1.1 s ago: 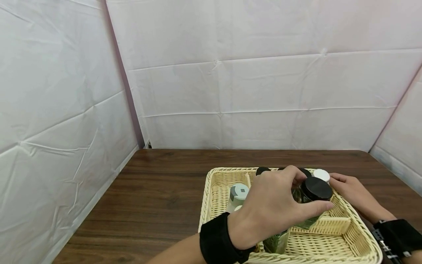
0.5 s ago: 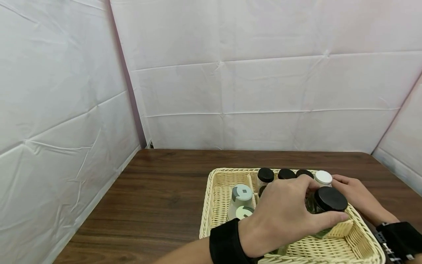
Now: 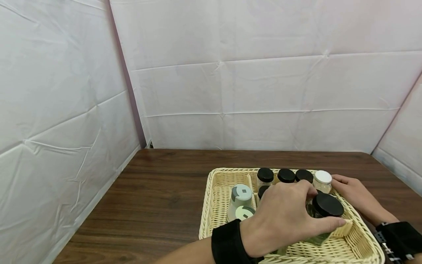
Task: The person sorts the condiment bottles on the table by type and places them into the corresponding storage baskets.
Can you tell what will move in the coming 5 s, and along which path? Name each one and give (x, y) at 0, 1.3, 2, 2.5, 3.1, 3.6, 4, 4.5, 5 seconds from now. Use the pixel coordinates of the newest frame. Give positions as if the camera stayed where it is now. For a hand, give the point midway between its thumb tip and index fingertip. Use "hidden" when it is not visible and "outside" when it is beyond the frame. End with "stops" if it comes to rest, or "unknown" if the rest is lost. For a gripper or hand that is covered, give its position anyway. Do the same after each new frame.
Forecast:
black-lidded jar of green herbs: (322, 219) (310, 227) (306, 230) (304, 233) stops
left hand: (325, 209) (309, 218) (305, 223) (302, 227) (301, 226) (301, 224) (301, 221) (299, 208) (286, 177)

